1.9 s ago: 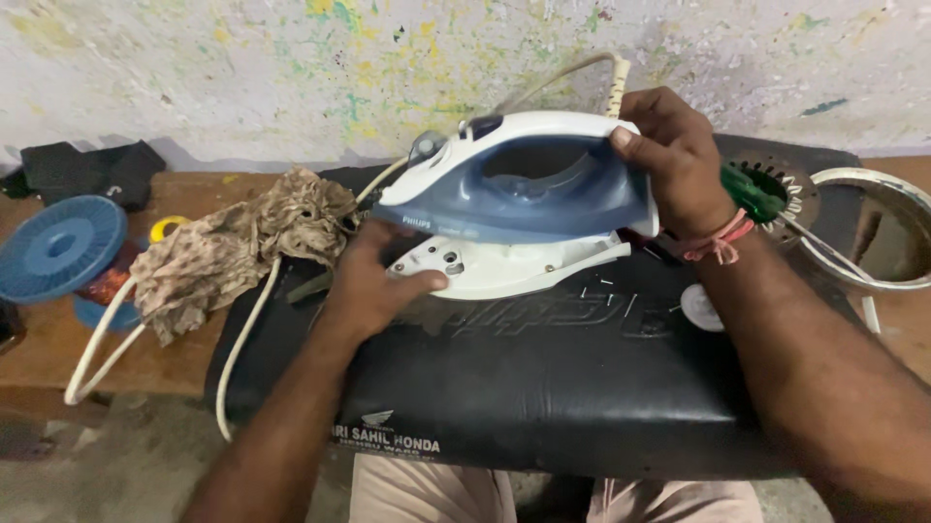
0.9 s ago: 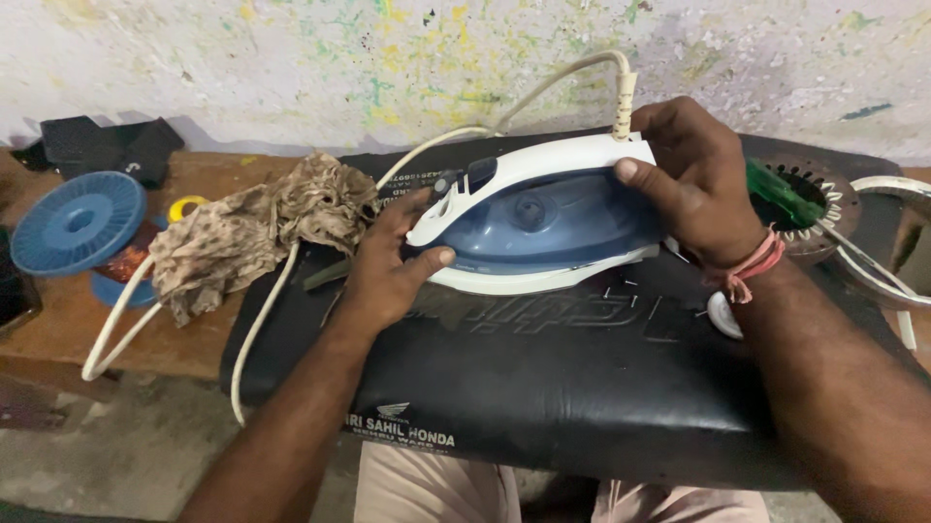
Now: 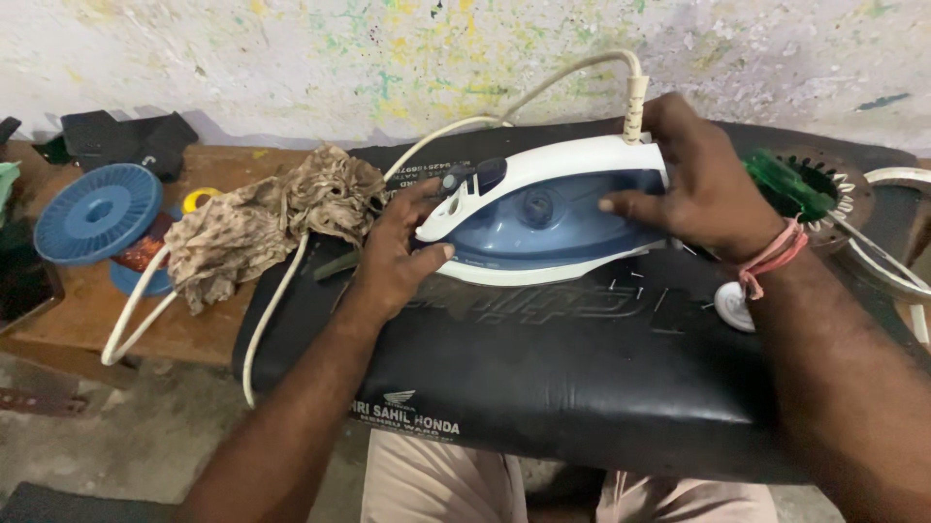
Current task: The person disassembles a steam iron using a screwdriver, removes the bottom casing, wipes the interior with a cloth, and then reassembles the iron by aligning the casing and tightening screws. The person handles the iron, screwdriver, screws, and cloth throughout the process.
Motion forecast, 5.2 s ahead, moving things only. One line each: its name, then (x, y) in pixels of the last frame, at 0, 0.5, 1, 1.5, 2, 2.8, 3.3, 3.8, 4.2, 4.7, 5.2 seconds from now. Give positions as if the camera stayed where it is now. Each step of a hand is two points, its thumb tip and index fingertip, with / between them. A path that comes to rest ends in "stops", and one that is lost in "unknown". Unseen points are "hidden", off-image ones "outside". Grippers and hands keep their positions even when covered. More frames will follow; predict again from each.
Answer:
left hand: (450, 254)/(437, 181) (462, 256)/(436, 179) (475, 252)/(449, 198) (477, 261)/(447, 217) (466, 244)/(445, 184) (476, 257)/(445, 198) (490, 275)/(443, 195) (486, 278)/(435, 214) (477, 272)/(446, 198) (463, 244)/(448, 204) (472, 277)/(441, 187)
right hand: (604, 207)/(618, 134) (602, 211)/(598, 144) (612, 189)/(619, 124) (622, 208)/(619, 123) (623, 246)/(611, 148) (623, 240)/(608, 139) (629, 244)/(612, 138) (629, 227)/(614, 136) (634, 225)/(609, 132) (628, 225)/(615, 125) (547, 211)/(537, 151)

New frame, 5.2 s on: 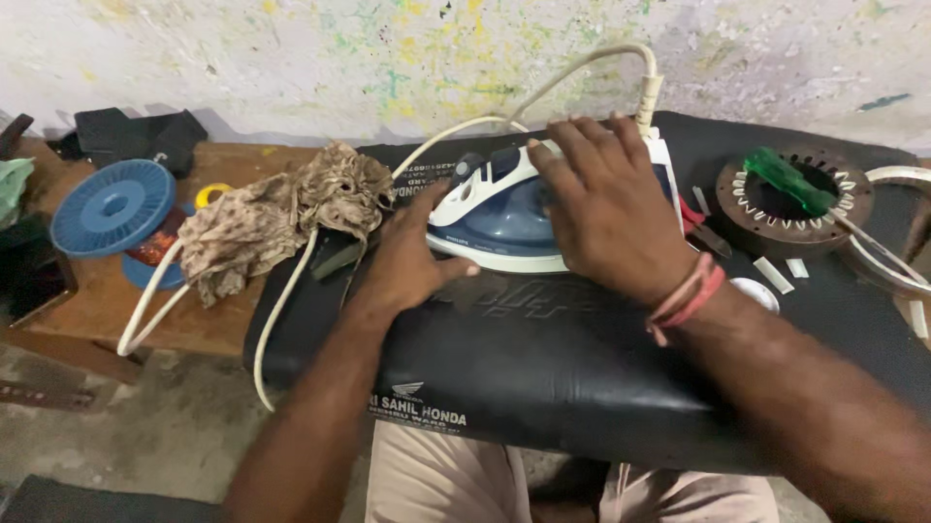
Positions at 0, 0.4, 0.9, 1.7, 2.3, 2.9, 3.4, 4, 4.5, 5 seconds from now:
left hand: (472, 271)/(442, 182) (461, 264)/(442, 195) (461, 265)/(444, 206) (472, 257)/(445, 202) (474, 251)/(442, 193) (463, 249)/(445, 198) (474, 247)/(445, 200) (475, 270)/(447, 194) (463, 260)/(446, 193) (465, 265)/(435, 192)
right hand: (546, 204)/(537, 145) (534, 196)/(521, 146) (542, 199)/(518, 154) (564, 187)/(525, 148) (565, 175)/(529, 140) (553, 182)/(531, 150) (551, 188)/(535, 154) (547, 188)/(531, 167) (549, 183)/(534, 159) (558, 181)/(536, 159)

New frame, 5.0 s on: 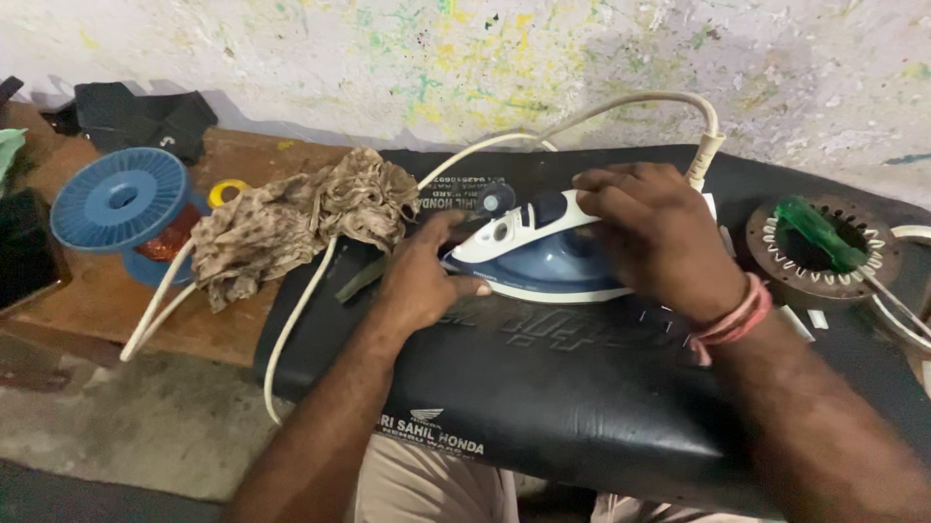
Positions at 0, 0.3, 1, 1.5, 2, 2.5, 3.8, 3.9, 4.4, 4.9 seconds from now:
blue and white steam iron: (570, 244) (572, 240) (577, 234) (582, 232) (583, 229) (577, 235) (584, 238) stops
left hand: (486, 291)/(460, 212) (484, 288)/(466, 222) (495, 273)/(476, 215) (488, 285)/(472, 215) (482, 272)/(474, 211) (472, 273)/(466, 217) (488, 282)/(472, 222) (487, 281)/(472, 224) (497, 272)/(474, 217) (556, 233)/(545, 189)
right hand: (602, 223)/(585, 201) (602, 220)/(583, 201) (640, 202)/(650, 186) (668, 261)/(666, 136) (666, 262)/(652, 159) (660, 265)/(648, 177) (664, 244)/(655, 190) (660, 246)/(648, 190) stops

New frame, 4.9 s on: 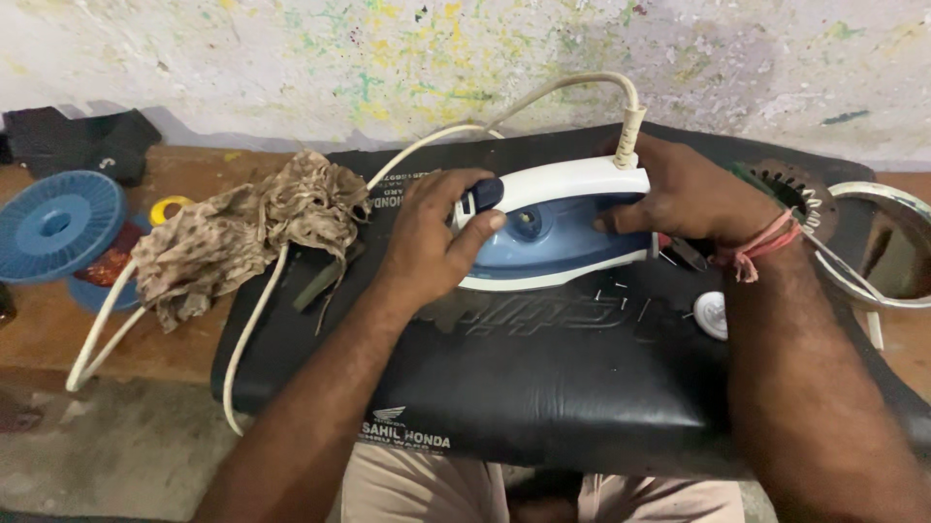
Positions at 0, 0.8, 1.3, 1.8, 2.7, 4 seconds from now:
left hand: (503, 220)/(489, 177) (503, 228)/(487, 185) (500, 219)/(484, 181) (497, 221)/(484, 183) (495, 222)/(471, 170) (497, 232)/(481, 171)
right hand: (607, 231)/(597, 172) (603, 239)/(598, 167) (566, 179)/(588, 137) (570, 205)/(564, 169) (623, 124)/(643, 79) (606, 155)/(633, 63)

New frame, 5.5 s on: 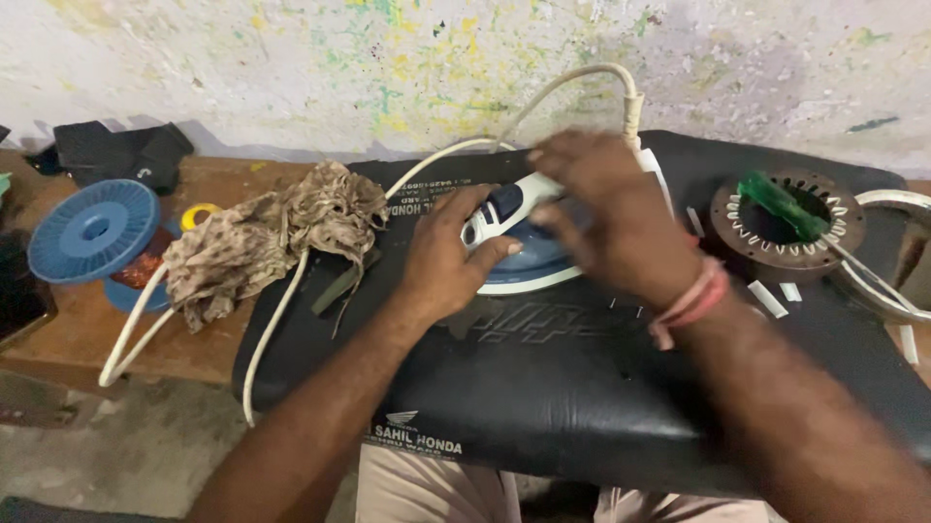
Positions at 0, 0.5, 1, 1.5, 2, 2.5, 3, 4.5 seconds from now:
blue and white steam iron: (553, 228) (538, 222) (542, 223) (539, 230) (541, 225) stops
green-handled screwdriver: (812, 227) (812, 227) (812, 227) (812, 227) (812, 227) (803, 169) (581, 149) (452, 124)
left hand: (516, 244)/(492, 188) (367, 218)/(360, 199) (410, 243)/(398, 205) (484, 270)/(465, 195) (478, 267)/(465, 205) (483, 264)/(470, 203) (481, 262)/(469, 200) (411, 116)/(430, 116)
right hand: (529, 211)/(533, 165) (520, 211)/(510, 172) (518, 205)/(511, 164) (512, 213)/(508, 173) (739, 119)/(745, 115) (778, 164)/(786, 156) (588, 72)/(575, 40) (474, 113)/(495, 115)

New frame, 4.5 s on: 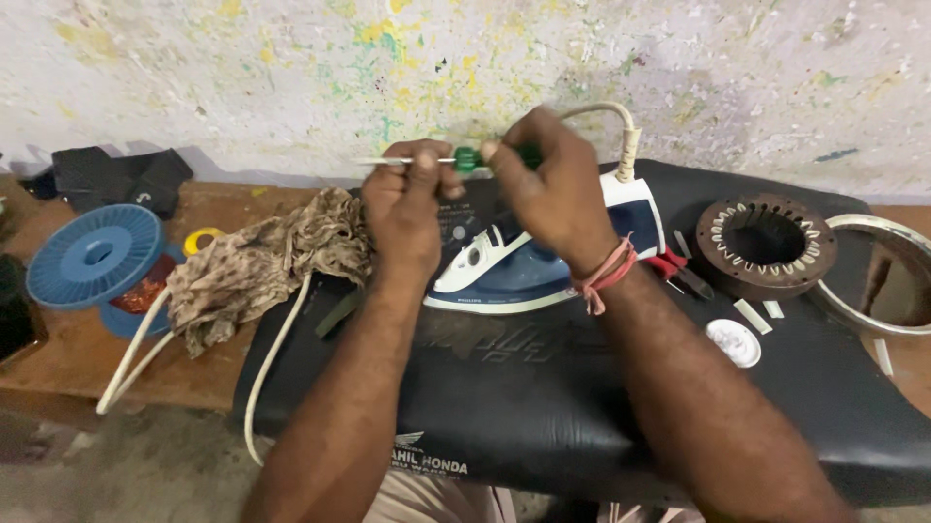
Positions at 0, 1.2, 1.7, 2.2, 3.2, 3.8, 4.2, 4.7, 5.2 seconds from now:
green-handled screwdriver: (468, 158) (459, 167) (450, 174) (450, 184) (448, 204) (387, 132) (409, 134) (432, 147) (436, 152)
left hand: (429, 150)/(445, 150) (383, 166)/(402, 141) (383, 171)/(406, 159) (412, 190)/(425, 161) (433, 212)/(424, 224) (394, 144)/(390, 127) (428, 116)/(403, 59) (444, 134)/(437, 86) (444, 144)/(440, 91)
right hand: (487, 148)/(506, 150) (455, 184)/(483, 176) (455, 192)/(476, 181) (458, 201)/(465, 177) (461, 218)/(465, 199) (507, 163)/(504, 135) stops

